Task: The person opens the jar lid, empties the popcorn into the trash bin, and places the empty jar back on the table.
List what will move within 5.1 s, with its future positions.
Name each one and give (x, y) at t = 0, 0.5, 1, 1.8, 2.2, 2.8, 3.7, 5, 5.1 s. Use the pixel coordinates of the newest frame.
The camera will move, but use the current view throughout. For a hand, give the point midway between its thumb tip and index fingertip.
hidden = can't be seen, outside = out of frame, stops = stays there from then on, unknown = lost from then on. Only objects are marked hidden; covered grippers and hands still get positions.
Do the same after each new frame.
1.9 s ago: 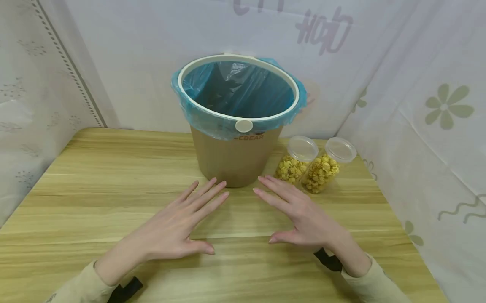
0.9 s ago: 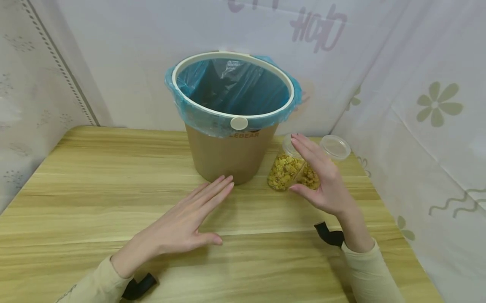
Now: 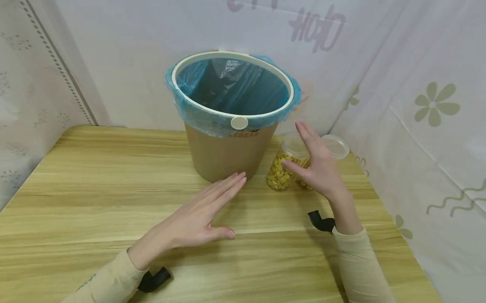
clear plastic popcorn jar: (286, 164) (286, 164) (286, 164) (274, 174) (260, 181) (242, 193) (234, 190) stops
clear round jar lid: (295, 144) (293, 145) (295, 146) (292, 152) (279, 161) (260, 176) (259, 179) (260, 184) (260, 184)
right hand: (284, 144) (281, 145) (282, 146) (279, 153) (264, 161) (243, 175) (250, 173) (252, 180) (255, 176)

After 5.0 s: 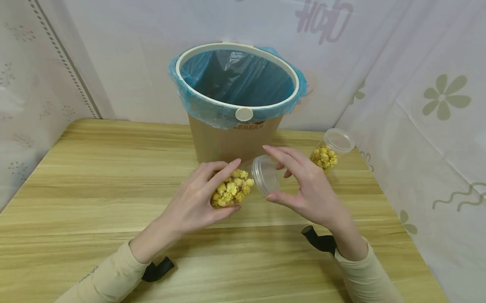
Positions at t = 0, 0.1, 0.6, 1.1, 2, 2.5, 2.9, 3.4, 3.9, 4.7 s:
clear round jar lid: (266, 176) (266, 175) (266, 175) (266, 182) (264, 174) (265, 177) (265, 181) (271, 178) (276, 169) (281, 167)
right hand: (257, 173) (260, 169) (257, 175) (258, 182) (258, 172) (255, 177) (256, 186) (261, 180) (269, 170) (272, 167)

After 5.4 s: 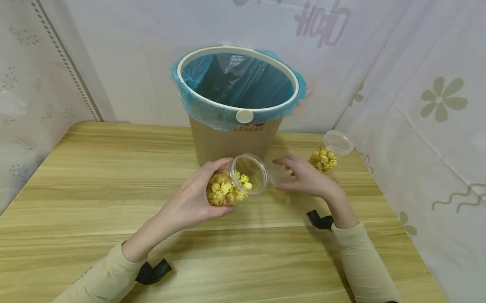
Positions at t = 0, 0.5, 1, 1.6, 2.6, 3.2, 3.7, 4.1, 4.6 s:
clear plastic popcorn jar: (235, 182) (234, 180) (233, 179) hidden (230, 176) (226, 172) (218, 165) (204, 154) (179, 140)
clear round jar lid: (279, 175) (278, 181) (278, 183) stops
right hand: (269, 175) (271, 181) (270, 187) (269, 189) (277, 160) (295, 135) (304, 106) (309, 88) (303, 74)

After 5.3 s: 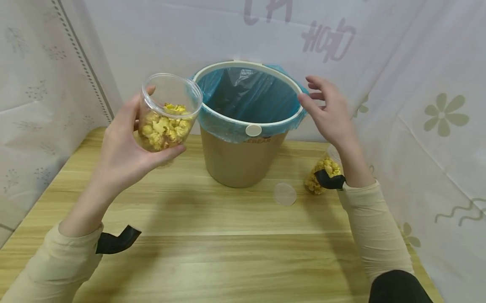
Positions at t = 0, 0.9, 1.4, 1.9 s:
clear plastic popcorn jar: (168, 116) (159, 74) (169, 59) (183, 47)
left hand: (161, 121) (152, 74) (158, 55) (170, 46)
right hand: (298, 83) (291, 90) (286, 95) (285, 97)

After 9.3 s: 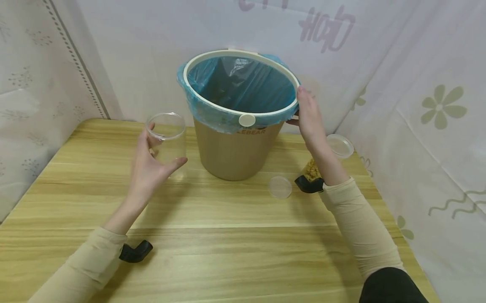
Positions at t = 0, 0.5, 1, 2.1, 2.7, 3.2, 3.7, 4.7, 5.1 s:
clear lidded popcorn jar: (322, 162) (322, 162) (322, 162) (322, 162) (322, 161) (321, 161) (321, 161) (302, 159) (286, 165)
left hand: (162, 141) (166, 147) (169, 148) (156, 142) (170, 147) (185, 161) (195, 167) (211, 173) (217, 175)
right hand: (288, 87) (297, 93) (314, 103) (333, 125) (327, 139) (328, 146) (327, 146) (306, 146) (289, 152)

